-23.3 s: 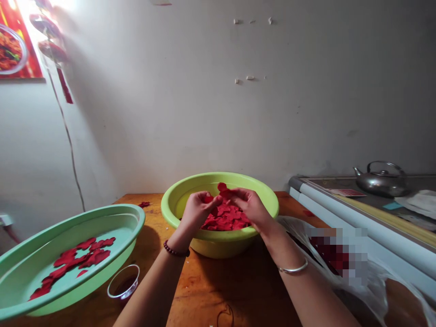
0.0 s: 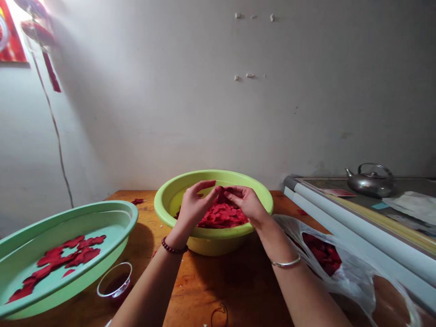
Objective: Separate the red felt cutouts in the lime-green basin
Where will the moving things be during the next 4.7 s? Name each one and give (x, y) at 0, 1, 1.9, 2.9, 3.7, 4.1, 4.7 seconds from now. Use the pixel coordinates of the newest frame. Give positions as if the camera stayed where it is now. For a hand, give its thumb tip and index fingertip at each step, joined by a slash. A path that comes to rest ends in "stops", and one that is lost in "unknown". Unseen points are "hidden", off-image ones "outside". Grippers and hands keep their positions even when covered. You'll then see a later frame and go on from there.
left hand: (220, 188)/(217, 184) (217, 184)/(214, 185) (214, 183)/(210, 186) (224, 194)/(220, 188) (223, 192)/(219, 189) (228, 196)/(222, 195) (220, 189)/(210, 188)
right hand: (222, 193)/(220, 190) (226, 189)/(225, 189) (225, 191)/(227, 188) (227, 187)/(228, 186) (229, 187)/(226, 188) (224, 196)/(231, 194) (226, 186)/(223, 177)

